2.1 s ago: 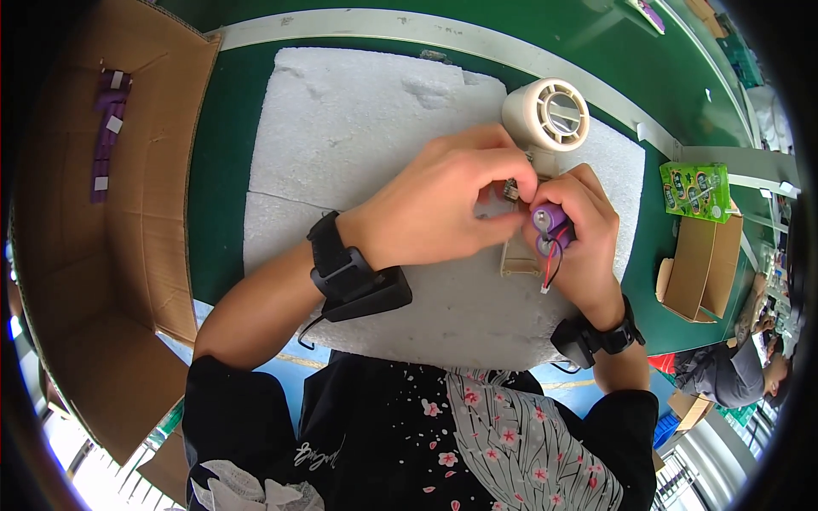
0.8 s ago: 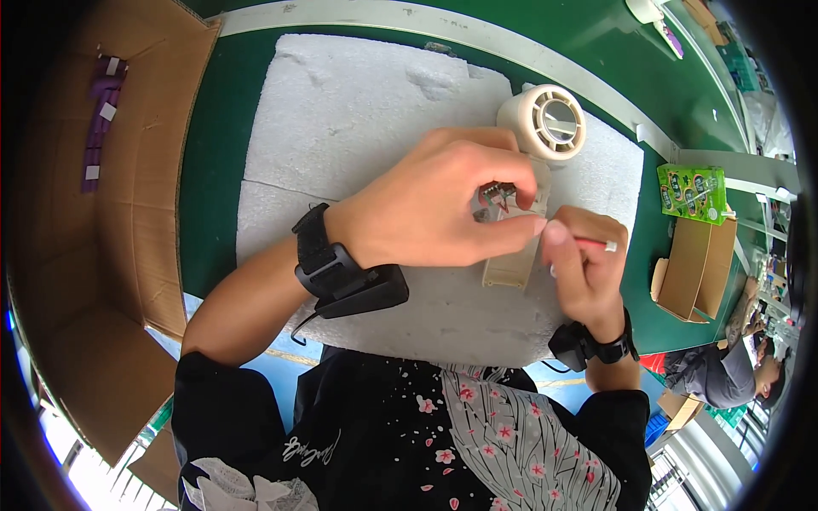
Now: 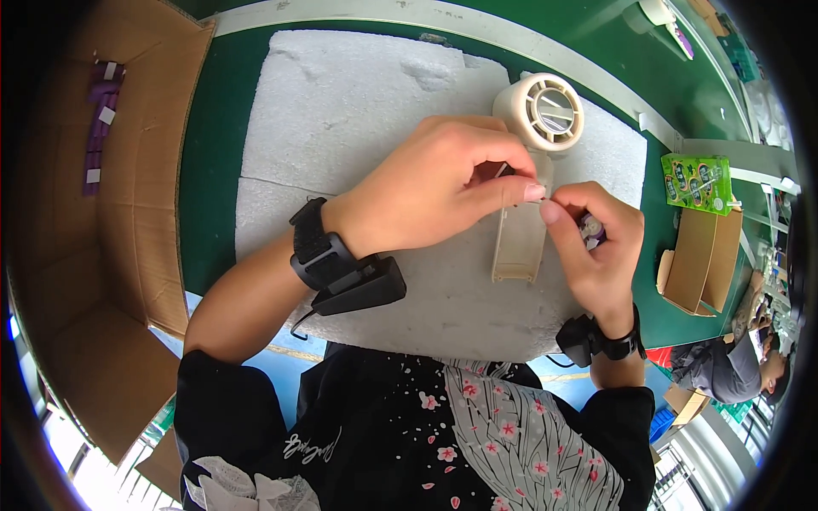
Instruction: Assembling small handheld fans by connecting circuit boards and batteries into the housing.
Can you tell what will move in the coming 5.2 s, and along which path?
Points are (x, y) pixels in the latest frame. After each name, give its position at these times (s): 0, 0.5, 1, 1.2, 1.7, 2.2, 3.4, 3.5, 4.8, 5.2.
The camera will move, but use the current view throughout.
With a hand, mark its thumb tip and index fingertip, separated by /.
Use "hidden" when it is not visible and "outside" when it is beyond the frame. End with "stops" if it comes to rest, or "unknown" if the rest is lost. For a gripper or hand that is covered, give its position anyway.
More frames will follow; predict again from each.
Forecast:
small green circuit board: (506, 171) (493, 170) (511, 170) (512, 175) (508, 177) (514, 168) (534, 170) stops
purple battery pack with wires: (591, 230) (581, 222) (581, 219) (582, 216) (583, 214) (577, 225) (575, 216) (576, 214) (571, 202) (574, 210)
left hand: (524, 196)/(522, 184) (500, 198)/(510, 179) (497, 203)/(532, 167) (500, 205)/(533, 169) (497, 203)/(517, 173) (499, 199)/(520, 160) (497, 183)/(530, 151) (497, 182)/(530, 154) (489, 183)/(519, 169) (502, 198)/(532, 155)
right hand: (540, 205)/(548, 208) (534, 196)/(534, 185) (531, 206)/(529, 197) (531, 204)/(533, 198) (534, 200)/(538, 200) (531, 203)/(537, 204) (524, 192)/(544, 151) (524, 190)/(544, 152) (524, 181)/(535, 153) (533, 181)/(542, 154)

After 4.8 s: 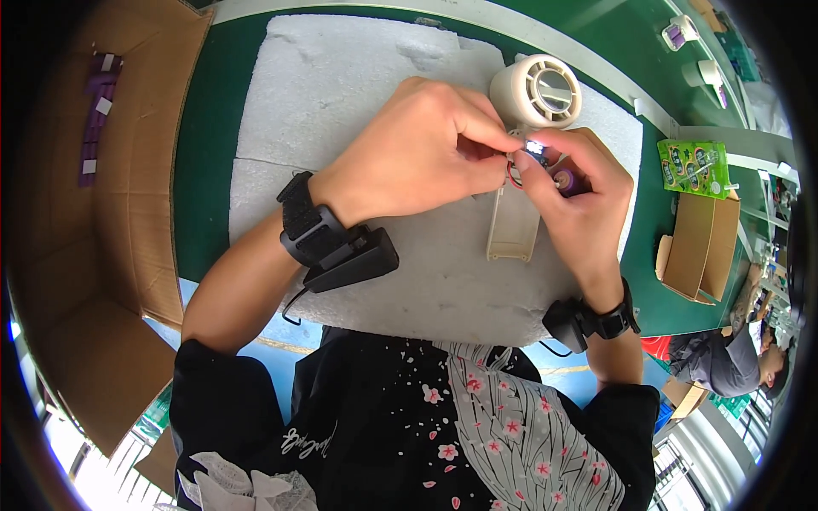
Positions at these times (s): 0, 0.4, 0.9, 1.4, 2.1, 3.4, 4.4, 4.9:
cream handheld fan housing: (533, 123) (539, 119) (546, 125) (545, 126) (546, 124) (525, 123) (509, 98) (510, 105)
small green circuit board: (532, 151) (528, 147) (527, 154) (525, 158) (524, 158) (511, 153) (506, 132) (501, 135)
purple battery pack with wires: (569, 181) (573, 189) (580, 193) (577, 199) (573, 211) (564, 233) (590, 192) (525, 212)
left hand: (486, 162)/(516, 148) (500, 177)/(529, 134) (500, 180)/(530, 139) (501, 180)/(531, 140) (505, 178)/(531, 144) (486, 162)/(531, 149) (488, 147)/(519, 123) (484, 147)/(511, 129)
right hand: (522, 160)/(532, 132) (531, 160)/(539, 133) (537, 170)/(549, 154) (539, 173)/(547, 152) (540, 177)/(544, 154) (569, 279)/(537, 178) (620, 243)/(539, 141) (523, 256)/(527, 156)

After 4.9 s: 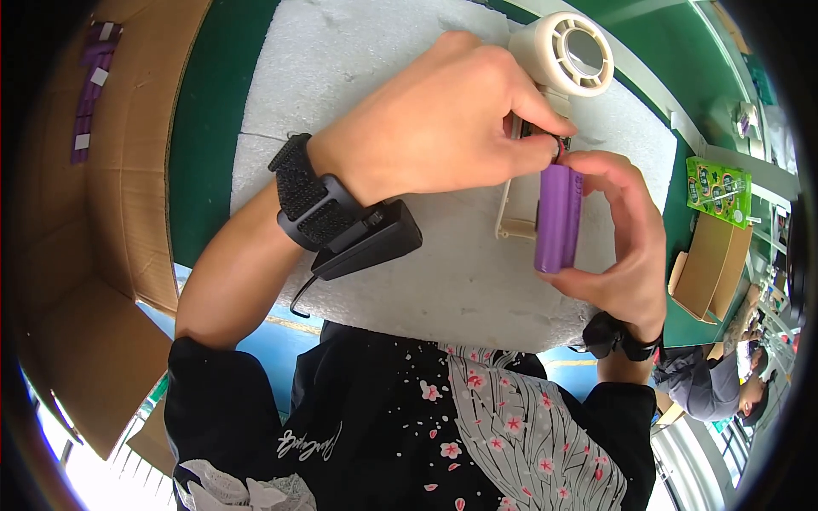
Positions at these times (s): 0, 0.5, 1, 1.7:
purple battery pack with wires: (559, 218) (532, 206) stops
left hand: (522, 143)/(553, 128) (518, 141)/(553, 130) (532, 144)/(563, 132) (516, 170)/(559, 134)
right hand: (549, 263)/(569, 161) (530, 250)/(546, 171) (535, 248)/(544, 181) (530, 247)/(560, 217)

